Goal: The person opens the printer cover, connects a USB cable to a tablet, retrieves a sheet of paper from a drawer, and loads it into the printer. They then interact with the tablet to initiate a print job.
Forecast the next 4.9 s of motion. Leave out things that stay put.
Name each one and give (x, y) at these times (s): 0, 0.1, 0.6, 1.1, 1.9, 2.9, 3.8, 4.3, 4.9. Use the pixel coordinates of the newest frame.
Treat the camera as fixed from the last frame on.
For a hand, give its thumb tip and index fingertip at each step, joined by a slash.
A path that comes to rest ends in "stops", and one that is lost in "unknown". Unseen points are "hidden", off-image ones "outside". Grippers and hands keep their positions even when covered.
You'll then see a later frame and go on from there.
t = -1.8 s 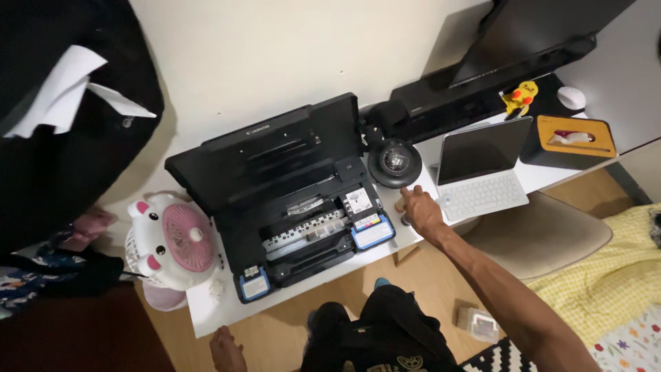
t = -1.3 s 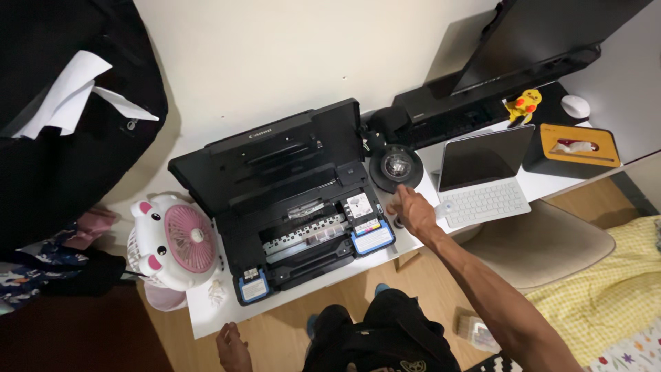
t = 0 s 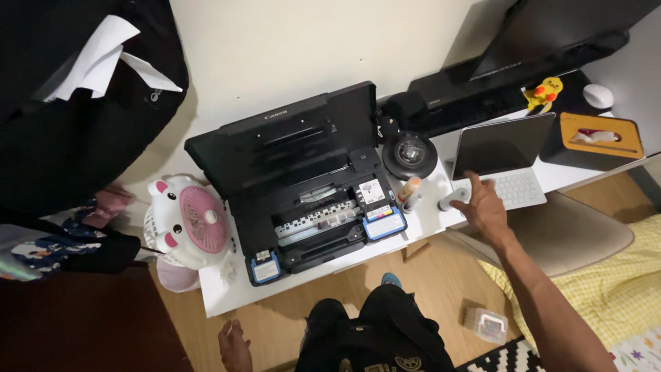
grey-capped ink bottle: (453, 199) (450, 199) (423, 189) (395, 195) stops
black printer cover: (286, 142) (286, 142) (286, 142) (286, 142) (259, 157) (295, 228) (294, 235) (293, 228) (293, 228)
black printer output tray: (324, 249) (324, 249) (324, 249) (324, 249) (324, 249) (324, 249) (324, 249) (324, 249) (313, 269)
left hand: (235, 317)/(227, 318) (236, 318)/(229, 319) (243, 315)/(236, 314) (192, 264)/(186, 258) (144, 192)/(162, 190) (229, 296)/(228, 293) (233, 293)/(229, 287) (235, 293)/(228, 285) (239, 286)/(234, 281)
right hand: (454, 205)/(469, 174) (448, 205)/(456, 181) (421, 197)/(424, 181) (409, 150)/(409, 127) (345, 116)/(357, 107) (375, 249)/(391, 230) (384, 241)/(389, 234) (327, 284)/(326, 285) (320, 267)/(316, 273)

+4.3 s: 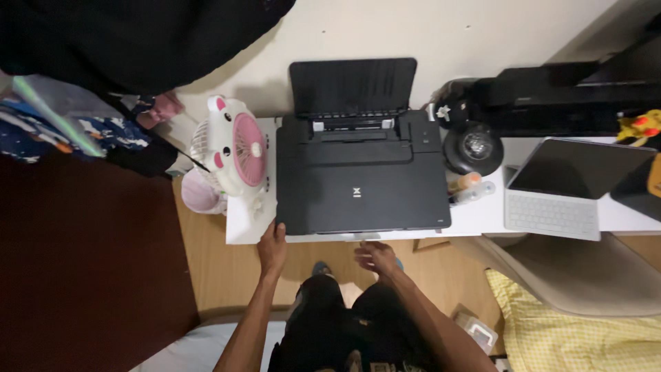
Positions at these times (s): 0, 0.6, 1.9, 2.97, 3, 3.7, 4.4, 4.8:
left hand: (281, 224)/(274, 215) (286, 220)/(280, 213) (287, 218)/(283, 213) (288, 214)/(283, 209) (288, 214)/(283, 208) (288, 216)/(285, 210) (284, 217)/(280, 212) (339, 261)/(343, 252)
right hand: (365, 246)/(362, 246) (360, 227)/(354, 232) (365, 262)/(361, 262) (353, 262)/(360, 229) (354, 263)/(360, 228) (358, 258)/(364, 234) (385, 264)/(384, 256) (368, 257)/(371, 245)

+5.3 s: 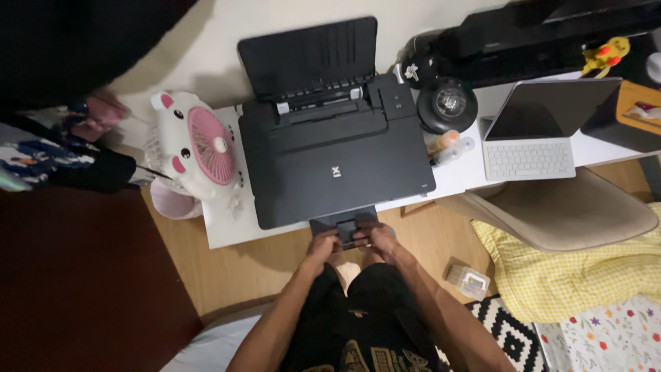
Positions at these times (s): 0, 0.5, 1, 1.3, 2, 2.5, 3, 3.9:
black USB cable: hidden hidden hidden hidden hidden (379, 72) (387, 61) outside
left hand: (337, 238)/(340, 229) (329, 245)/(340, 237) (331, 265)/(335, 256) (311, 275)/(312, 264) (338, 285)/(330, 280) (342, 289)/(334, 285) (337, 288)/(330, 283) (332, 157)/(322, 140)
right hand: (366, 231)/(357, 225) (364, 237)/(359, 233) (365, 253)/(361, 249) (370, 242)/(367, 236) (411, 83)/(407, 77) (369, 71)/(367, 71) (381, 35)/(382, 46) outside

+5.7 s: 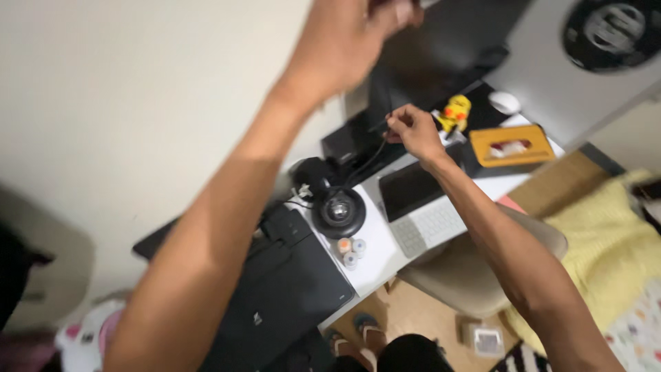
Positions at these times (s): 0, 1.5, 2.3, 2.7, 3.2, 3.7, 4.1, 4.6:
black USB cable: (386, 129) (438, 124) (437, 129) (435, 135) (438, 166) (454, 157) stops
tissue box with orange lid: (508, 150) (462, 170) (497, 151) (491, 158) stops
left hand: (414, 17)/(419, 14) (432, 113)/(440, 113) (436, 115)/(445, 111) (437, 124)/(442, 126) (435, 158)/(445, 153) (406, 157)/(412, 143) (400, 174)/(400, 170) (398, 176)/(400, 171)
right hand: (389, 119)/(388, 122) (466, 182)/(480, 161) (494, 151)/(511, 140) (456, 154)/(460, 143) (437, 177)/(433, 177) (444, 180)/(436, 181) stops

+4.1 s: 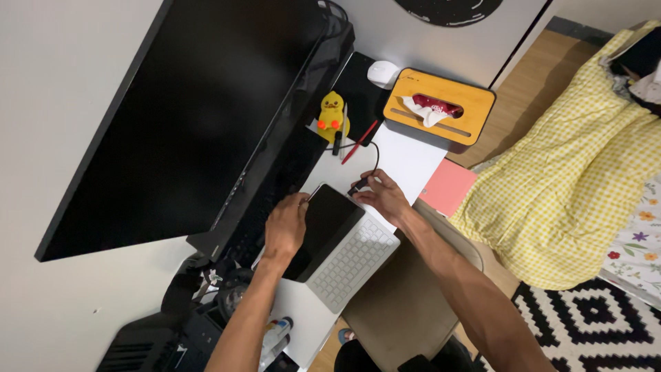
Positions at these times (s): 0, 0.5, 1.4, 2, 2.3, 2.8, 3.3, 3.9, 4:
black USB cable: (372, 146) (374, 148) (368, 151) (355, 159) (366, 151) stops
left hand: (304, 203)/(306, 196) (305, 206)/(306, 197) (297, 209)/(305, 200) (280, 223)/(287, 208) (283, 296)/(290, 279) outside outside outside outside
right hand: (370, 176)/(363, 178) (371, 179)/(364, 182) (355, 195)/(351, 193) (353, 203)/(347, 196) (372, 205)/(366, 203) (327, 285)/(325, 279) outside (182, 362)/(183, 335) (181, 370)/(176, 343)

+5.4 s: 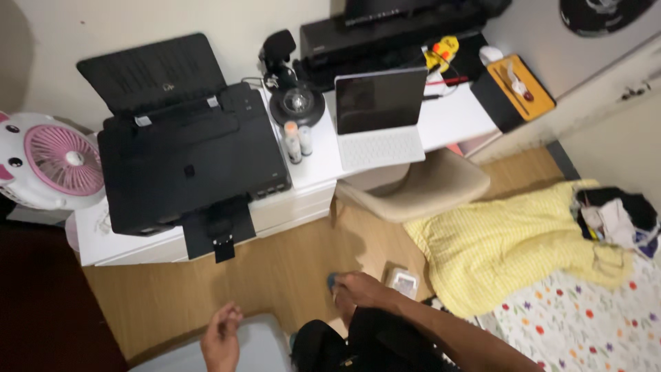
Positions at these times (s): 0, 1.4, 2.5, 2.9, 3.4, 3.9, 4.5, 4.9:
white drawer: hidden (232, 248) (233, 306) (235, 308) (234, 310) (233, 307) (234, 293) (224, 263)
blank white paper: hidden hidden (227, 272) (227, 272) (226, 269) (224, 306) (277, 310) (285, 286)
left hand: (233, 312)/(233, 303) (244, 254)/(237, 240) (242, 303)/(242, 302) (243, 305)/(243, 303) (244, 307)/(241, 303) (237, 300)/(246, 291) (246, 292)/(246, 287) (234, 262)/(226, 258)
right hand: (337, 291)/(339, 288) (314, 274)/(310, 263) (301, 280)/(296, 273) (257, 290)/(251, 280) (250, 269)/(250, 267) (273, 289)/(265, 285) (319, 294)/(314, 291) (341, 283)/(336, 280)

